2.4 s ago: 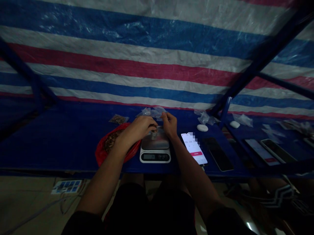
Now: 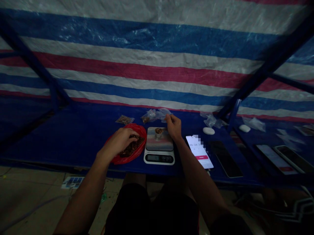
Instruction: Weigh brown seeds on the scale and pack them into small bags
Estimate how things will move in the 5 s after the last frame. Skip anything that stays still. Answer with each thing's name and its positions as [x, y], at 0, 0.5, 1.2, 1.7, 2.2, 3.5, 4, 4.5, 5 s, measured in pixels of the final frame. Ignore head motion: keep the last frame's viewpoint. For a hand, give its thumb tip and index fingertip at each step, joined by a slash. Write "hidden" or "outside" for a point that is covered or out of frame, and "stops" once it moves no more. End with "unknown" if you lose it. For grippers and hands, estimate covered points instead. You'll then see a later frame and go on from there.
small clear zip bag with seeds: [149, 116] [149, 116] [149, 116] [149, 116] [149, 116] [149, 116] [149, 116] [150, 113] [140, 112]
left hand: [137, 138]/[141, 138] [155, 127]/[160, 128] [158, 130]/[163, 127] [159, 130]/[164, 126] [158, 129]/[161, 123] [150, 127]/[155, 129] [131, 139]/[134, 140] [155, 121]/[152, 110] [147, 110]/[144, 104]
right hand: [167, 114]/[164, 121] [167, 114]/[165, 121] [168, 113]/[165, 121] [168, 113]/[165, 121] [167, 114]/[165, 121] [167, 114]/[165, 121] [165, 114]/[163, 120] [168, 132]/[162, 128] [159, 137]/[157, 131]

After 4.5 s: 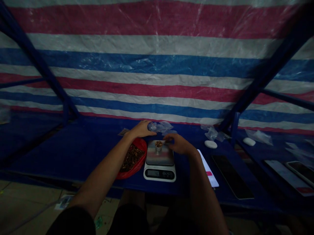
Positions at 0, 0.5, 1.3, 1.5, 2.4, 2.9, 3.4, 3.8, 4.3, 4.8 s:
small clear cup: [158, 146] [160, 147] [155, 144] [156, 145] [148, 142] [150, 150] hidden hidden hidden hidden
small clear zip bag with seeds: [151, 127] [141, 125] [142, 148] [143, 148] [139, 149] [136, 152] [136, 151] [137, 155] stops
left hand: [156, 134]/[154, 124] [148, 124]/[145, 118] [150, 151]/[149, 139] [151, 152]/[150, 141] [148, 152]/[145, 139] [145, 152]/[143, 146] [147, 150]/[138, 138] [135, 147]/[139, 147] [132, 148]/[136, 147] [135, 148]/[138, 146]
right hand: [169, 145]/[163, 141] [160, 151]/[158, 145] [153, 149]/[150, 142] [152, 150]/[150, 142] [148, 146]/[146, 137] [158, 148]/[154, 140] [144, 149]/[146, 150] [145, 148]/[148, 150] [140, 149]/[143, 151] [136, 148]/[139, 151]

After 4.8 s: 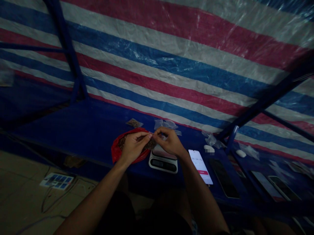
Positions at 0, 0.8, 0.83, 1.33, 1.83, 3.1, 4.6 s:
small clear zip bag with seeds: [151, 142] [147, 138] [146, 137] [140, 133] [150, 124] stops
red plastic bag of brown seeds: [130, 146] [130, 146] [130, 146] [130, 146] [134, 145] [132, 140] [135, 138]
left hand: [152, 135]/[152, 135] [145, 130]/[145, 130] [144, 128]/[143, 129] [137, 125]/[138, 126] [122, 134]/[123, 137] [130, 144]/[134, 137] [134, 140]/[136, 140]
right hand: [153, 136]/[154, 139] [154, 136]/[157, 138] [154, 136]/[158, 138] [145, 130]/[146, 132] [146, 136]/[147, 126] [136, 143]/[132, 140] [165, 132]/[162, 134]

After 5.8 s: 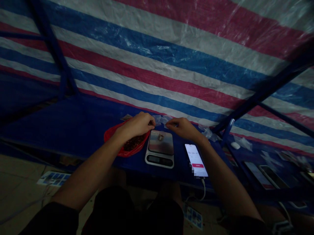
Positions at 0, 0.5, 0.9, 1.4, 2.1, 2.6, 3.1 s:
left hand: [153, 126]/[156, 127] [163, 133]/[166, 134] [164, 136]/[169, 133] [167, 129]/[174, 129] [109, 116]/[112, 115] [116, 125]/[117, 125] [129, 142]/[133, 137]
right hand: [167, 126]/[165, 127] [177, 132]/[175, 134] [178, 132]/[175, 133] [177, 132]/[174, 134] [135, 140]/[129, 137] [137, 135]/[132, 136] [158, 127]/[155, 127]

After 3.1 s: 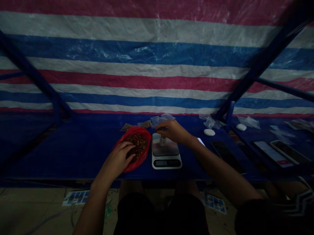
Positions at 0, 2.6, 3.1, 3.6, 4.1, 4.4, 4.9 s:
left hand: [133, 154]/[135, 147] [136, 145]/[138, 146] [166, 132]/[169, 132] [165, 136]/[168, 131] [166, 134]/[168, 132] [163, 135]/[166, 132] [152, 147]/[156, 146]

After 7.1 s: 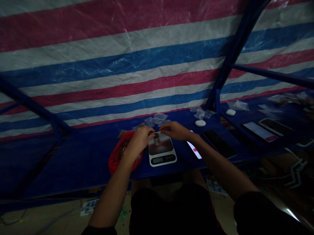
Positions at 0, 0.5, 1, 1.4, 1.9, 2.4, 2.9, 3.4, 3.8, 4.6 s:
left hand: [155, 135]/[157, 134] [133, 145]/[135, 145] [131, 152]/[133, 151] [132, 152]/[134, 151] [133, 156]/[134, 153] [131, 155]/[134, 156] [131, 152]/[134, 150] [134, 149]/[134, 147] [130, 150]/[129, 147] [131, 153]/[129, 150]
right hand: [161, 132]/[158, 133] [145, 150]/[145, 151] [142, 149]/[143, 151] [142, 150]/[143, 152] [151, 141]/[149, 142] [156, 136]/[155, 138] [163, 125]/[163, 128] [150, 142]/[148, 141] [130, 153]/[125, 148] [131, 154]/[127, 154]

